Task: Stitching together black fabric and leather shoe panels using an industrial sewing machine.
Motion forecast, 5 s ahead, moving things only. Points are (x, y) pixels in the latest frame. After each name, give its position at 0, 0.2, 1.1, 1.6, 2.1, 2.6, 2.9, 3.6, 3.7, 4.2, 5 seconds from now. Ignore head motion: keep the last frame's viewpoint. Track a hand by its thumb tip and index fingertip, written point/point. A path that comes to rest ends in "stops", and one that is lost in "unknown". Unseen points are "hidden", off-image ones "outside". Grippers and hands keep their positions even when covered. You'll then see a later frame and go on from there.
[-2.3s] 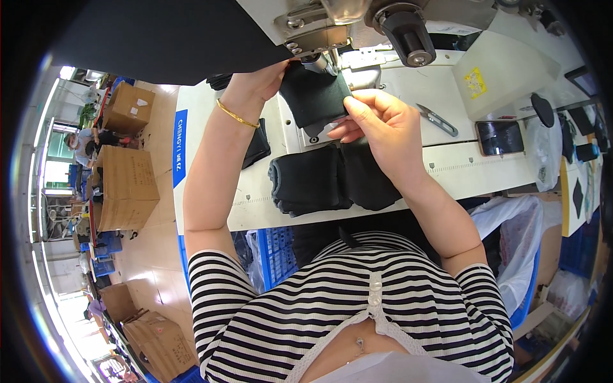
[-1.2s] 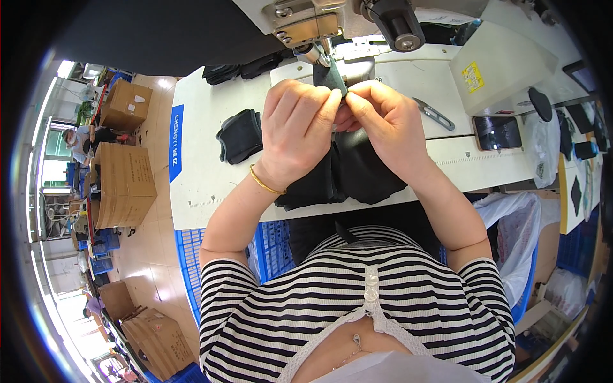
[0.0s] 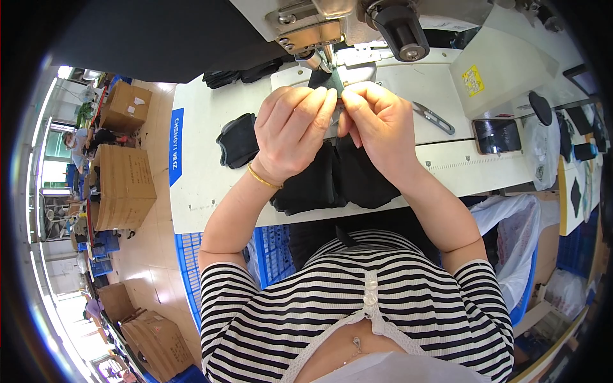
black fabric and leather panel pair: (326, 79) (325, 77) (322, 83) (321, 83) (308, 82) (237, 143) (232, 142) stops
black fabric shoe panel: (307, 183) (307, 183) (307, 183) (307, 183) (307, 183) (307, 183) (295, 196) (271, 194) (280, 201) (327, 173) (341, 146)
black leather shoe panel: (365, 177) (365, 177) (365, 177) (365, 177) (365, 177) (340, 171) (338, 172) (337, 151) (298, 178) (350, 175) hidden
left hand: (320, 118)/(329, 95) (317, 112)/(326, 88) (314, 82)/(320, 72) (314, 80)/(319, 72) (304, 87)/(302, 68) (237, 159)/(235, 137) (327, 162)/(322, 145) (307, 169)/(306, 163) (318, 168)/(318, 160) (333, 147)/(332, 139) (320, 117)/(318, 109)
right hand: (347, 95)/(340, 111) (345, 94)/(336, 109) (347, 109)/(338, 118) (346, 117)/(337, 127) (375, 154)/(395, 123) (377, 153)/(391, 127) (390, 150)/(395, 125) (407, 137)/(411, 123) (379, 144)/(380, 130) (361, 149)/(358, 140) (362, 152)/(362, 142)

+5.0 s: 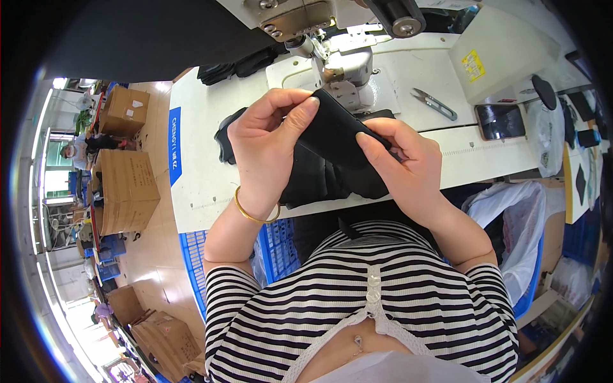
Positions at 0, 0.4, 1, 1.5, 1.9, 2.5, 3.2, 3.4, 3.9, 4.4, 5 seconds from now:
black fabric shoe panel: (335, 131) (331, 133) (317, 105) (316, 105) (315, 104) (318, 99) (312, 92) (312, 90) (308, 83) (324, 82) (324, 71)
black leather shoe panel: hidden hidden (324, 145) (324, 146) (323, 146) (329, 141) (316, 137) (314, 132) (308, 119) hidden hidden
left hand: (317, 106)/(314, 98) (308, 97)/(306, 88) (313, 64)/(311, 57) (308, 65)/(308, 53) (311, 61)/(308, 56) (308, 61)/(296, 54) (301, 54)/(306, 41) (294, 51)/(305, 41) (285, 38)/(290, 32) (323, 91)/(309, 67) (326, 102)/(332, 90)
right hand: (362, 140)/(362, 130) (364, 138)/(362, 133) (354, 106)/(347, 105) (353, 106)/(345, 104) (354, 105)/(345, 105) (356, 114)/(344, 116) (349, 108)/(338, 109) (347, 104)/(337, 105) (342, 90)/(330, 93) (343, 88)/(331, 86) (350, 91)/(342, 100)

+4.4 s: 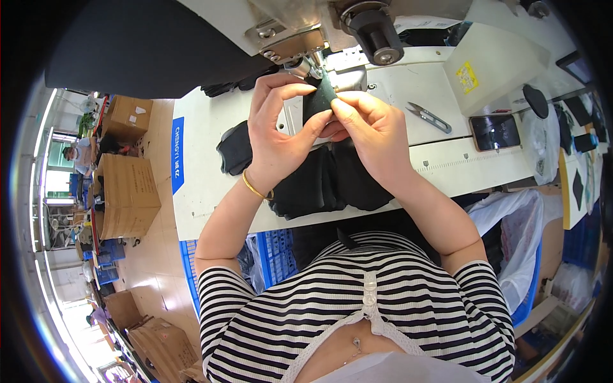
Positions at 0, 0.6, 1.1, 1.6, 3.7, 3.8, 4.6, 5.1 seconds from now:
black fabric shoe panel: (320, 100) (313, 99) (311, 98) (307, 96) (303, 93) (303, 92) (235, 146) (232, 151)
left hand: (319, 108)/(306, 85) (322, 119)/(327, 108) (322, 127)/(330, 111) (317, 130)/(325, 109) (304, 88)/(309, 79) (304, 87)/(310, 79) (225, 143)/(225, 122) (313, 162)/(311, 148)
right hand: (338, 106)/(327, 103) (344, 109)/(337, 116) (343, 108)/(337, 118) (342, 110)/(337, 122) (336, 115)/(328, 124) (337, 116)/(330, 126) (373, 154)/(389, 125) (374, 153)/(384, 132)

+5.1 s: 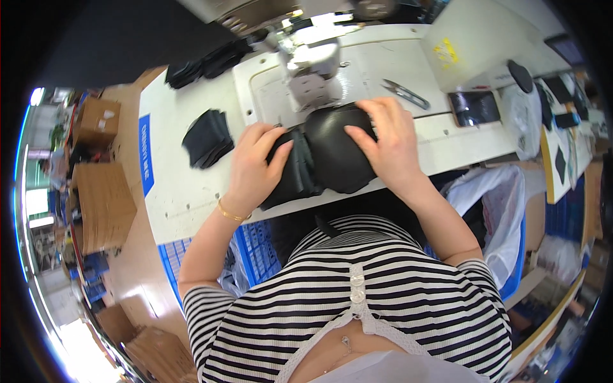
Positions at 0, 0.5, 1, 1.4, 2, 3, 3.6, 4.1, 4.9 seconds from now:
black fabric shoe panel: (286, 170) (273, 164) (284, 167) (298, 161) (304, 162) (298, 135) (285, 99) stops
black leather shoe panel: (340, 146) (343, 147) (317, 169) (321, 168) (327, 166) hidden (288, 144) (286, 144) (281, 147)
left hand: (287, 146)/(284, 131) (262, 136)/(260, 127) (304, 142)/(299, 135) (309, 136)/(298, 130) (313, 130)/(310, 119) (278, 101)/(277, 91) (281, 56)/(280, 51) stops
right hand: (352, 132)/(362, 109) (360, 125)/(373, 121) (331, 139)/(327, 127) (332, 137)/(327, 129) (331, 135)/(329, 126) (336, 133)/(335, 135) (323, 91)/(315, 98) stops

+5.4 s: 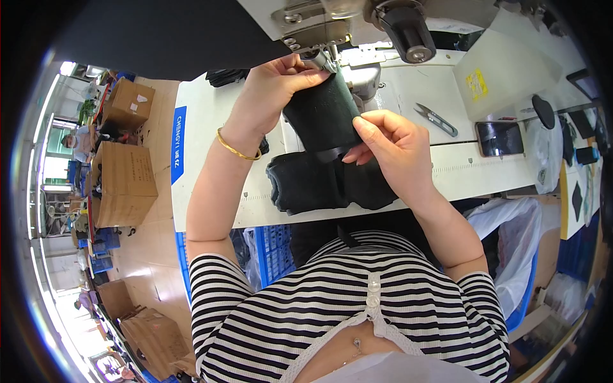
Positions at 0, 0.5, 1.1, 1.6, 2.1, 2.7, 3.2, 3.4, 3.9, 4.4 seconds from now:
black fabric shoe panel: (323, 112) (323, 112) (319, 107) (318, 103) (328, 92) (336, 94) (325, 72) (315, 80) (334, 84) (342, 91)
black leather shoe panel: (329, 154) (327, 154) (322, 148) (321, 139) hidden hidden hidden hidden hidden hidden
left hand: (321, 76)/(315, 68) (320, 78)/(317, 67) (315, 69)/(311, 58) (305, 66)/(305, 59) (309, 75)/(298, 57) (345, 118)/(338, 90) (348, 120)/(347, 96) (346, 132)/(333, 111) (173, 164)/(161, 133) (222, 60)/(221, 49)
right hand: (358, 122)/(351, 128) (356, 126)/(349, 125) (352, 118)/(345, 118) (349, 110)/(342, 112) (344, 92)/(339, 97) (370, 97)/(357, 99) (375, 98)/(362, 96) (372, 102)/(362, 97) (367, 88)/(357, 89) (376, 91)/(365, 90)

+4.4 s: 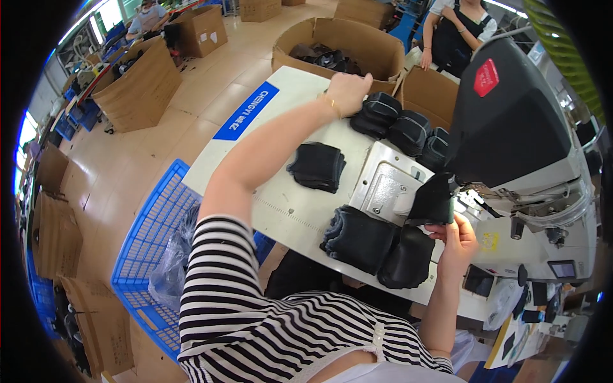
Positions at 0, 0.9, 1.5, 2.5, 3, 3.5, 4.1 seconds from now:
left hand: (359, 97)/(366, 88) (432, 219)/(447, 211) (429, 213)/(443, 214) (423, 222)/(441, 220) (422, 224)/(439, 218) (422, 228)/(441, 216) (418, 220)/(439, 214)
right hand: (452, 218)/(445, 211) (443, 219)/(436, 212) (444, 222)/(433, 221) stops

